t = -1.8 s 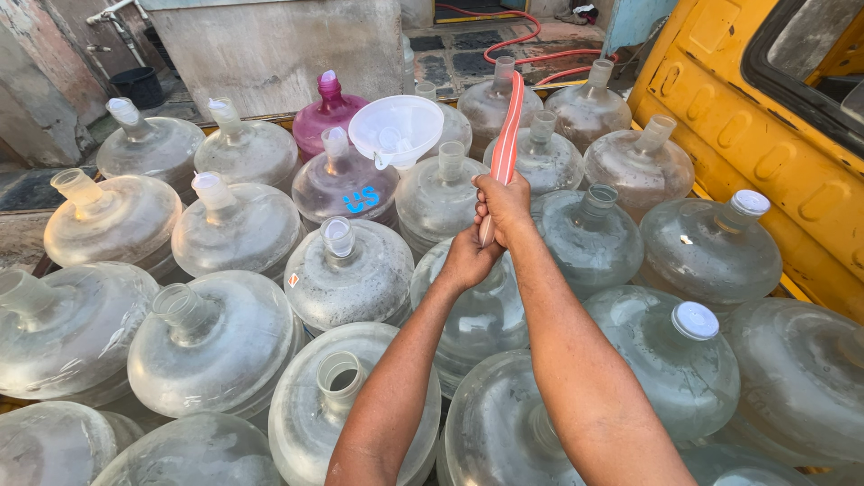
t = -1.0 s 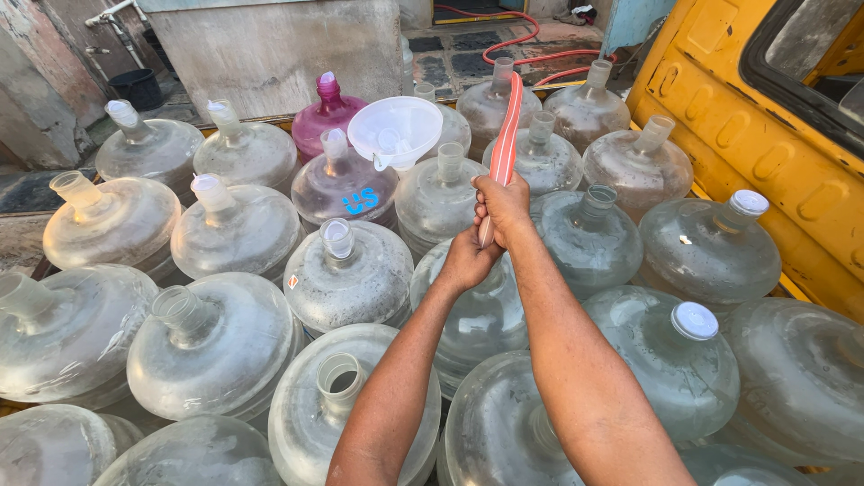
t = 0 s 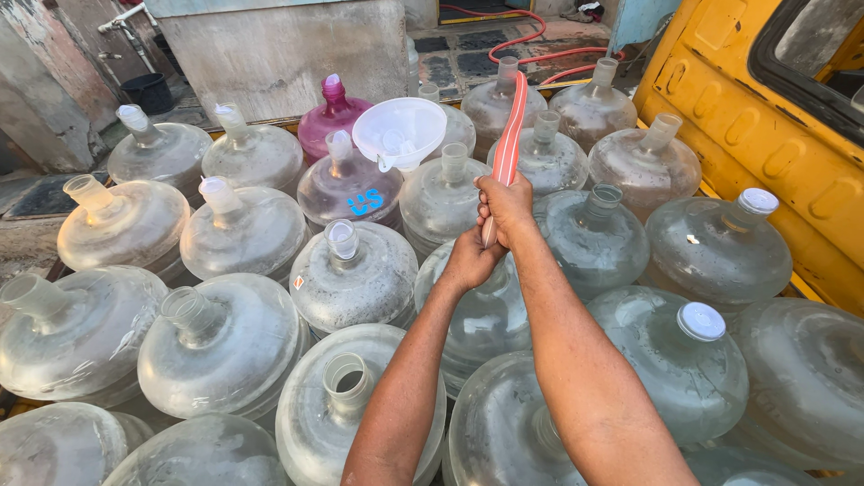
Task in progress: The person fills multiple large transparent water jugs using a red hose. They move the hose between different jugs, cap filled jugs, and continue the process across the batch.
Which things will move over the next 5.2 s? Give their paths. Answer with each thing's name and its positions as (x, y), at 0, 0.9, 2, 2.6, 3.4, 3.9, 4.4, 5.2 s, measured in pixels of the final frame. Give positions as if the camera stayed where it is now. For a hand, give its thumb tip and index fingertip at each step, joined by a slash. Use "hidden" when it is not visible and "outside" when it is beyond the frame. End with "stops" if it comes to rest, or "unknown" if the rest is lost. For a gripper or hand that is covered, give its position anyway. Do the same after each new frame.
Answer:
left hand: (506, 245)/(501, 244) (523, 262)/(503, 234) (599, 242)/(661, 239) (495, 252)/(481, 213) (508, 240)/(500, 239) (512, 235)/(500, 237) stops
right hand: (476, 179)/(490, 180) (484, 176)/(496, 177) (475, 183)/(487, 182) (480, 176)/(493, 176) (481, 176)/(491, 177) (483, 180)/(510, 166) unknown

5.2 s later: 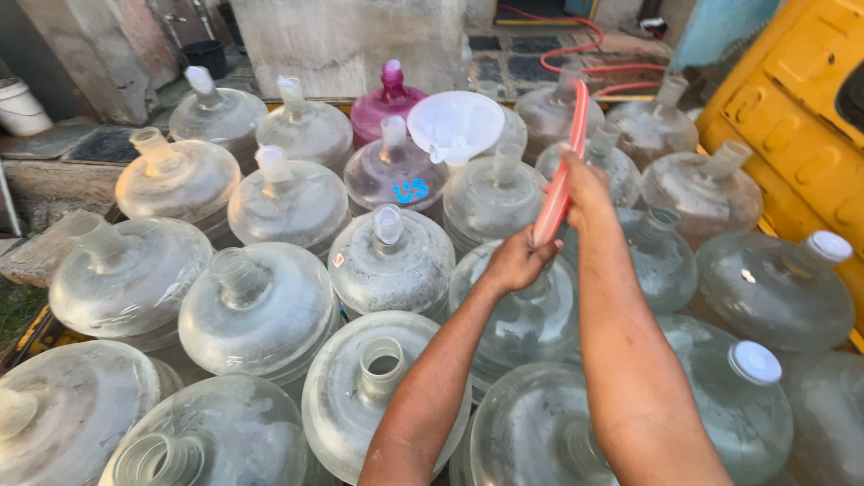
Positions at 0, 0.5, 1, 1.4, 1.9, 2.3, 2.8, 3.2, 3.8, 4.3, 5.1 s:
right hand: (565, 144)/(563, 161) (558, 154)/(560, 164) (533, 170)/(546, 175) (527, 176)/(541, 180) (525, 174)/(544, 180) (525, 174)/(545, 180) (526, 175)/(544, 180) (527, 173)/(546, 179) (531, 170)/(548, 177) stops

